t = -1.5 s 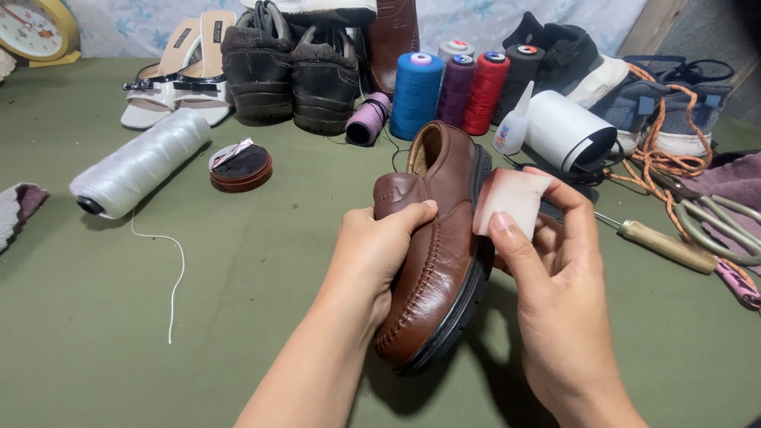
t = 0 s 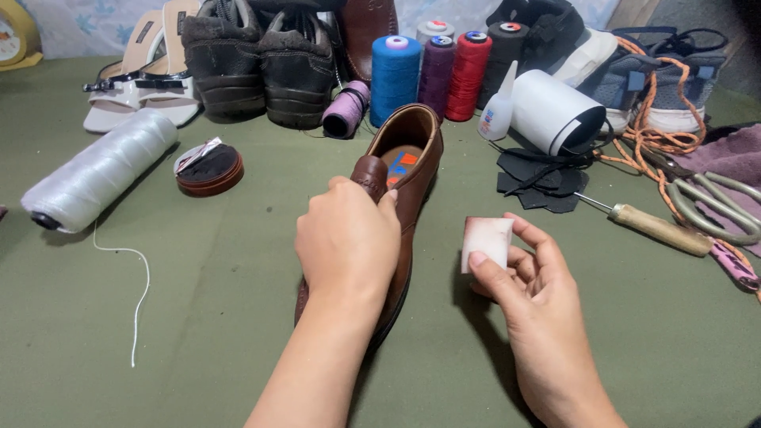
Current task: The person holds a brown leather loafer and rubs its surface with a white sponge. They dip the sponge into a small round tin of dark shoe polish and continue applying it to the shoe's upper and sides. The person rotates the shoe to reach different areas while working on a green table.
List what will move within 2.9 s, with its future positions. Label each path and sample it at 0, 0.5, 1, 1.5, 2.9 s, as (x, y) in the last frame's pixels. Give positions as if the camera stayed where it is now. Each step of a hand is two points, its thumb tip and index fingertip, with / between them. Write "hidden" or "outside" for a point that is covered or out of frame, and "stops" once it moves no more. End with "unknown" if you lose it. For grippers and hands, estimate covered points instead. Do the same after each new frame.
brown leather loafer: (390, 220) (373, 199) (389, 197) (384, 214) (363, 209)
white polish-stained sponge: (486, 244) (514, 240) (501, 245) (502, 251) (422, 187)
left hand: (390, 195)/(353, 213) (358, 160)/(353, 182) (382, 149)/(350, 174) (376, 220)/(302, 201) (347, 248)/(347, 254)
right hand: (482, 260)/(505, 223) (515, 254)/(532, 224) (502, 257)/(503, 234) (506, 260)/(505, 242) (403, 209)/(420, 172)

